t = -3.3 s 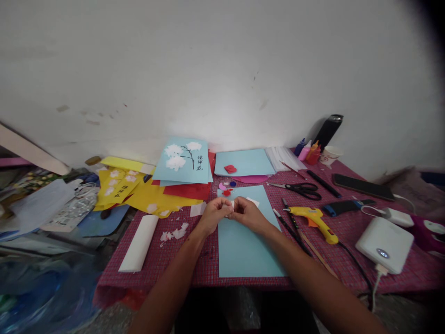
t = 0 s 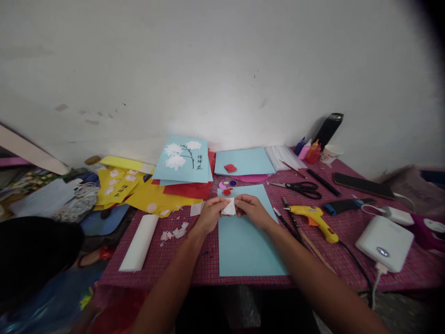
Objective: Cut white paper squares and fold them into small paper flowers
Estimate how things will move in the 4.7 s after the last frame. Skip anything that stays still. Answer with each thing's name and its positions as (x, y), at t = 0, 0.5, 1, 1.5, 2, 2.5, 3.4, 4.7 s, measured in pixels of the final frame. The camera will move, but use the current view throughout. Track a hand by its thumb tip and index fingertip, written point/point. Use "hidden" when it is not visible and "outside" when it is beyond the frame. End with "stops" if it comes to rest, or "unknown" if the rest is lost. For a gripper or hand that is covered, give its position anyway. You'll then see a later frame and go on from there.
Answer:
stack of white paper squares: (229, 207) (231, 205) (232, 203) (231, 209) (231, 208) (231, 208) (234, 213) (231, 218)

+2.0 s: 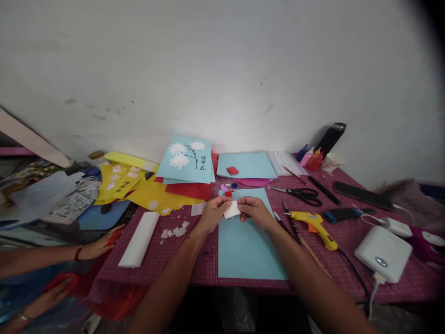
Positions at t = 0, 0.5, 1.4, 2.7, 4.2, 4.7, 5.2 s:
stack of white paper squares: (232, 210) (232, 209) (235, 215) (232, 220) stops

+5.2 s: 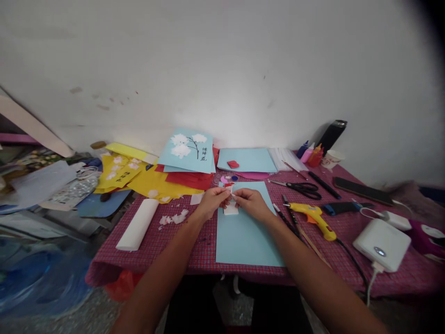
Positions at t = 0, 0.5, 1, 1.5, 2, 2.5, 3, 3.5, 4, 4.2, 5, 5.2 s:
right hand: (234, 197)/(232, 199) (234, 198)/(232, 199) (233, 199)/(234, 200) (234, 199)/(234, 200) (233, 199)/(234, 201) (234, 196)/(235, 202) (235, 196)/(235, 199) (237, 193)/(237, 197) (235, 196)/(235, 197) (236, 195)/(235, 197) (240, 189)/(238, 193) (234, 196)/(235, 196)

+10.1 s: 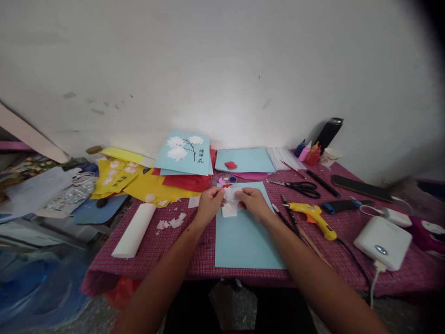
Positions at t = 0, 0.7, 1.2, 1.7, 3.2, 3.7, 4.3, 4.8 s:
thin white paper square: (234, 195) (238, 191) (235, 193) (207, 197) (226, 197) stops
thin white paper square: hidden (195, 198) (186, 204) stops
left hand: (224, 191)/(227, 192) (197, 191)/(196, 198) (190, 185)/(191, 185) (192, 181)/(194, 179) (229, 199)/(229, 203) (221, 195)/(223, 198) (219, 193)/(222, 196) (221, 192)/(223, 192)
right hand: (238, 193)/(236, 199) (241, 189)/(241, 197) (238, 191)/(238, 198) (213, 205)/(209, 191) (229, 201)/(231, 203) (233, 195)/(236, 199) (234, 193)/(236, 199) (231, 197)/(233, 201)

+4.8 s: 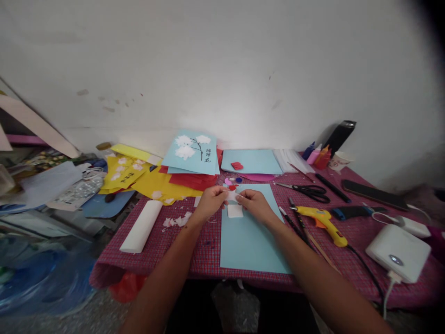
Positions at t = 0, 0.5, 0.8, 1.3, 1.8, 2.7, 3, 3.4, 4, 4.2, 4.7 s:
thin white paper square: (233, 196) (241, 192) (242, 191) (261, 201) hidden hidden hidden hidden hidden hidden hidden
thin white paper square: hidden (228, 191) (216, 189) (209, 197) (209, 197) (209, 197) (209, 197) (209, 197) (209, 197) (209, 197) hidden
thin white paper square: hidden hidden hidden hidden hidden hidden hidden (233, 207) (235, 205) (235, 203) (234, 197)
left hand: (228, 193)/(230, 193) (225, 191)/(227, 194) (212, 190)/(213, 193) (202, 189)/(200, 182) (210, 184)/(211, 180) (228, 197)/(231, 195) (230, 204)/(234, 204) (229, 205)/(235, 204) (227, 208)/(238, 204) (230, 205)/(235, 205) (230, 194)/(228, 200)
right hand: (238, 197)/(240, 202) (243, 195)/(244, 200) (244, 194)/(244, 199) (232, 194)/(236, 200) (236, 202)/(233, 198) (242, 209)/(240, 213) (240, 217)/(237, 210) (241, 210)/(239, 212) (241, 203)/(241, 207) (241, 201)/(241, 205) (238, 198)/(241, 204)

